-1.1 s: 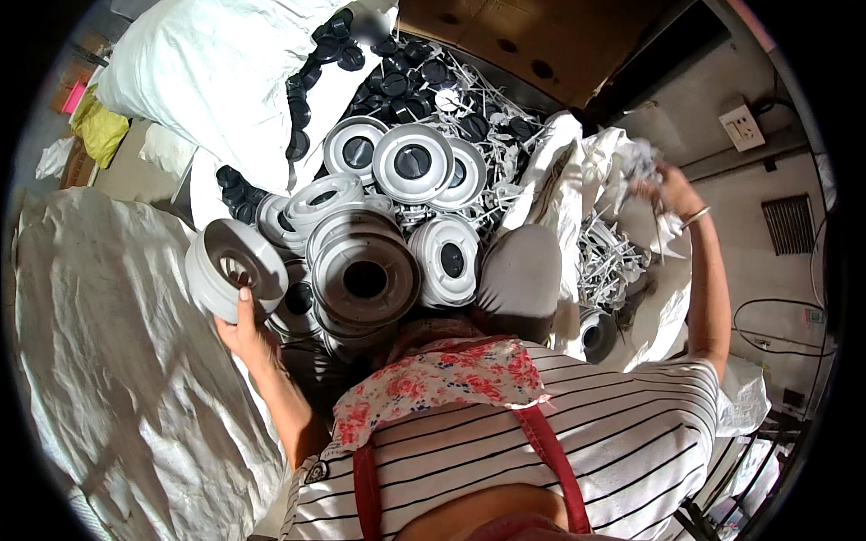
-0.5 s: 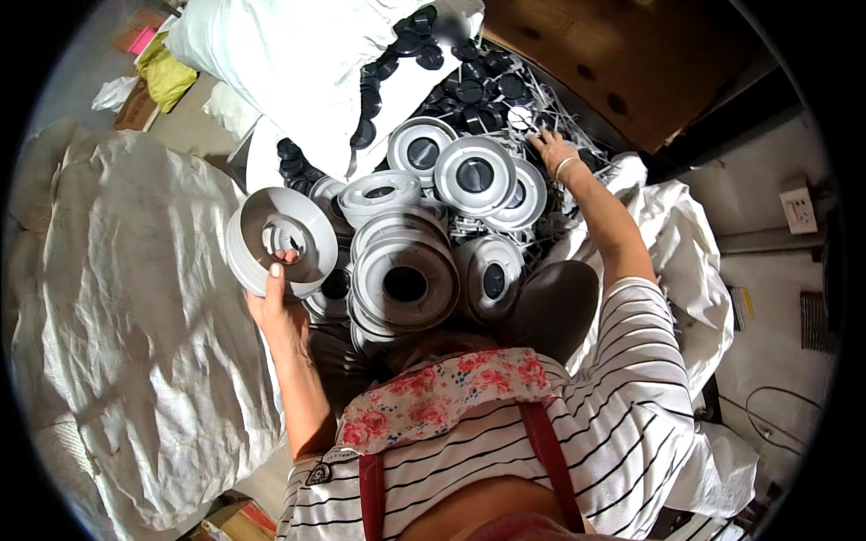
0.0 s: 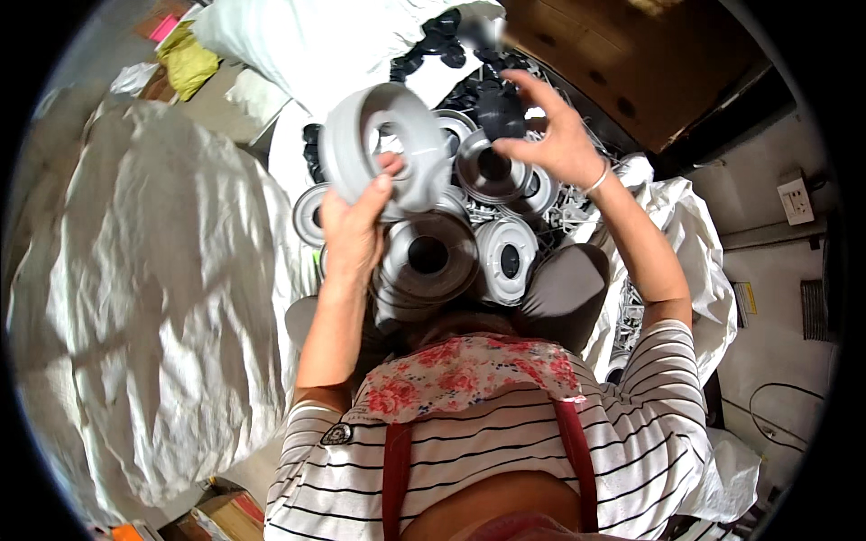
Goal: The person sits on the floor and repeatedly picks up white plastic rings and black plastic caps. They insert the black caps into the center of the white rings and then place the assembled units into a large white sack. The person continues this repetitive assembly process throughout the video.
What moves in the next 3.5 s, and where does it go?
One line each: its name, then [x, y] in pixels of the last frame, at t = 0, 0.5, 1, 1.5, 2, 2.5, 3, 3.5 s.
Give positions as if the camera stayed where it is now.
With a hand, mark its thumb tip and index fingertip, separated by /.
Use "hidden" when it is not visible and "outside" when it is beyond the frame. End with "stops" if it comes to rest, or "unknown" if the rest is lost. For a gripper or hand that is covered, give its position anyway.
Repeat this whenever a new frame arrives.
grey-white plastic ring: [386, 149] [367, 232] [377, 247] [399, 246] [421, 252] [454, 226] [460, 165] [470, 188]
black plastic cap: [501, 112] [393, 225] [400, 234] [405, 242] [411, 250] [457, 218] hidden hidden
stack of assembled plastic rings: [425, 262] [425, 262] [425, 262] [425, 262] [422, 257] [420, 251] [427, 214] [444, 267]
left hand: [381, 179]/[377, 158] [348, 244]/[366, 214] [413, 318]/[381, 264] [371, 320]/[375, 263] [357, 291]/[388, 265] [378, 284]/[396, 292] [382, 248]/[398, 252] [374, 270]/[380, 251]
right hand: [502, 147]/[505, 91] [416, 251]/[377, 195] [391, 237]/[378, 219] [416, 232]/[396, 223] [434, 217]/[404, 209] [448, 228]/[457, 177] [459, 155]/[474, 123] [465, 184]/[468, 137]

